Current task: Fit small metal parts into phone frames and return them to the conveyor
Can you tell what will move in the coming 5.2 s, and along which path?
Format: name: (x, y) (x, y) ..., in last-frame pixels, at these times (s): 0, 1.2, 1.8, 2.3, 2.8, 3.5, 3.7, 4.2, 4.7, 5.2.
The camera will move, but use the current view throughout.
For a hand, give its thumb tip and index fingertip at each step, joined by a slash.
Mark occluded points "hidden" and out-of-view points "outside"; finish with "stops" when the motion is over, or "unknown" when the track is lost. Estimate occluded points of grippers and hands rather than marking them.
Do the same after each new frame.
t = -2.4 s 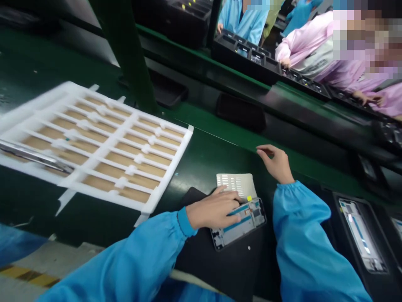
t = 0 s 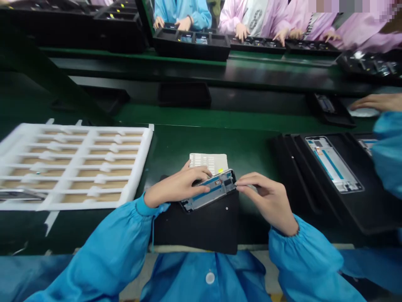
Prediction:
phone frame with blue strips: (209, 191) (214, 194) (217, 196) (203, 192) (200, 193) (205, 199) (196, 206) (194, 205) (192, 206) (197, 206)
left hand: (210, 191)/(208, 189) (216, 195)/(219, 194) (211, 201)/(220, 198) (208, 178)/(211, 179) (206, 179)/(209, 179) (199, 204)/(206, 196) (197, 209)/(200, 201) (191, 207)/(197, 204) (186, 207)/(197, 202) (188, 210)/(196, 205)
right hand: (239, 185)/(237, 186) (237, 203)/(231, 204) (238, 204)/(224, 200) (209, 155)/(208, 157) (203, 158)/(203, 161) (218, 200)/(212, 200) (214, 203)/(206, 202) (208, 208)/(202, 203) (202, 211)/(198, 206) (217, 212)/(202, 201)

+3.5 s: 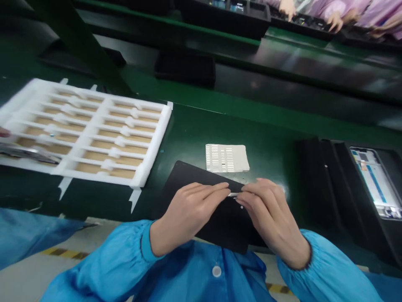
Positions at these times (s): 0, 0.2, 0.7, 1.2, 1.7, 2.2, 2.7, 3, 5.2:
phone frame with blue strips: (229, 195) (217, 199) (215, 198) (214, 199) (218, 200) (217, 200) (220, 199) (219, 201) hidden
left hand: (221, 198)/(229, 191) (217, 203)/(221, 195) (212, 200)/(217, 197) (207, 199)/(218, 196) (209, 203)/(218, 199) (212, 208)/(222, 206) (210, 207)/(221, 204) (208, 206)/(219, 203) unknown
right hand: (244, 199)/(238, 198) (240, 201)/(229, 198) (234, 206)/(224, 198) (229, 208)/(219, 200) (237, 209)/(226, 197) (233, 207)/(224, 202) (230, 202)/(225, 202) (231, 208)/(223, 203) (365, 188)/(389, 177)

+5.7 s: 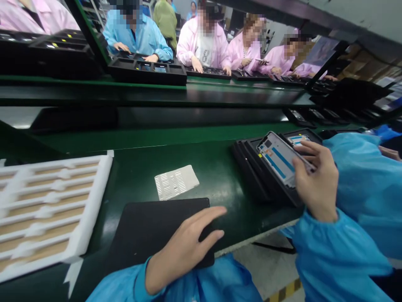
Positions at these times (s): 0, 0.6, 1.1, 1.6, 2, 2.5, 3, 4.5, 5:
phone frame with blue strips: (283, 161) (179, 201) (181, 220) (179, 223) (178, 224) (180, 224) (179, 217) (187, 214) (186, 215)
shallow black tray: (281, 169) (284, 165) (172, 130) (149, 132) stops
left hand: (221, 230)/(225, 207) (177, 195)/(175, 198) (186, 210)/(186, 208) (186, 214)/(182, 213) (187, 214)/(185, 212) (186, 214)/(185, 212) (186, 221)/(191, 206) (189, 214)/(190, 213) (183, 221)/(190, 216)
right hand: (287, 158)/(294, 143) (287, 185)/(288, 180) (191, 138)/(188, 138) (173, 171)/(173, 174) (177, 174)/(176, 178) (181, 154)/(182, 159) (196, 214)/(197, 211) (204, 213)/(199, 215) (207, 216)/(195, 216)

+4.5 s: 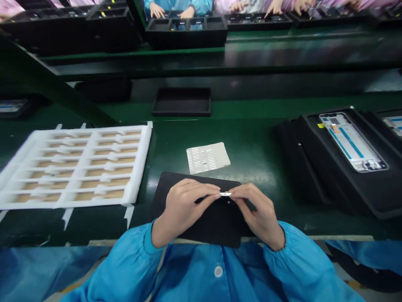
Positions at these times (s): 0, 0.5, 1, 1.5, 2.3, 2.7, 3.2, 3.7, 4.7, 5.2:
phone frame with blue strips: (217, 194) (216, 195) (200, 191) (199, 190) (199, 192) (194, 196) (193, 197) (196, 198) (13, 210) outside
left hand: (218, 194)/(220, 193) (212, 199)/(220, 196) (207, 179)/(212, 178) (203, 175)/(207, 175) (195, 196)/(201, 188) (190, 198)/(195, 196) (188, 200)/(194, 199) (190, 200)/(194, 199) outside/(15, 206) outside/(6, 199)
right hand: (235, 196)/(230, 198) (238, 200)/(225, 197) (208, 148)/(205, 151) (201, 152)/(201, 156) (217, 186)/(216, 186) (206, 196)/(201, 198) (202, 200)/(197, 201) (214, 209)/(200, 198) unknown

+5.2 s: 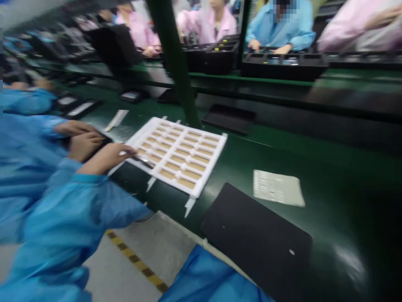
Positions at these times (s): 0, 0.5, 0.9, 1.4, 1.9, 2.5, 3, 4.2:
phone frame with blue strips: hidden outside hidden (343, 233) (293, 228) (286, 226) (289, 233) (298, 232)
shallow black tray: outside outside outside outside (342, 133) (301, 129) stops
left hand: (140, 151)/(139, 154) (242, 215)/(262, 214) outside/(389, 295) (316, 223)/(310, 225) (292, 224)/(286, 224) (290, 227)/(281, 223) (290, 226)/(283, 224) (280, 229)/(297, 231)

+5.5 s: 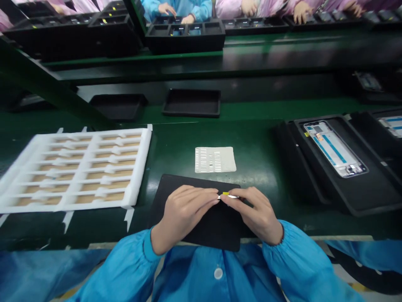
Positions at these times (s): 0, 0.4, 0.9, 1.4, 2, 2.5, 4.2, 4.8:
phone frame with blue strips: (215, 196) (205, 187) (199, 184) (200, 184) (195, 198) (194, 200) outside hidden
left hand: (213, 200)/(219, 198) (208, 180)/(215, 178) (205, 172)/(209, 173) (201, 180)/(208, 176) (193, 201)/(196, 196) (191, 202)/(195, 200) outside unknown
right hand: (235, 200)/(220, 197) (225, 161)/(223, 162) (211, 152)/(210, 156) (215, 158)/(222, 156) (206, 197)/(202, 200) (207, 207)/(196, 195) unknown

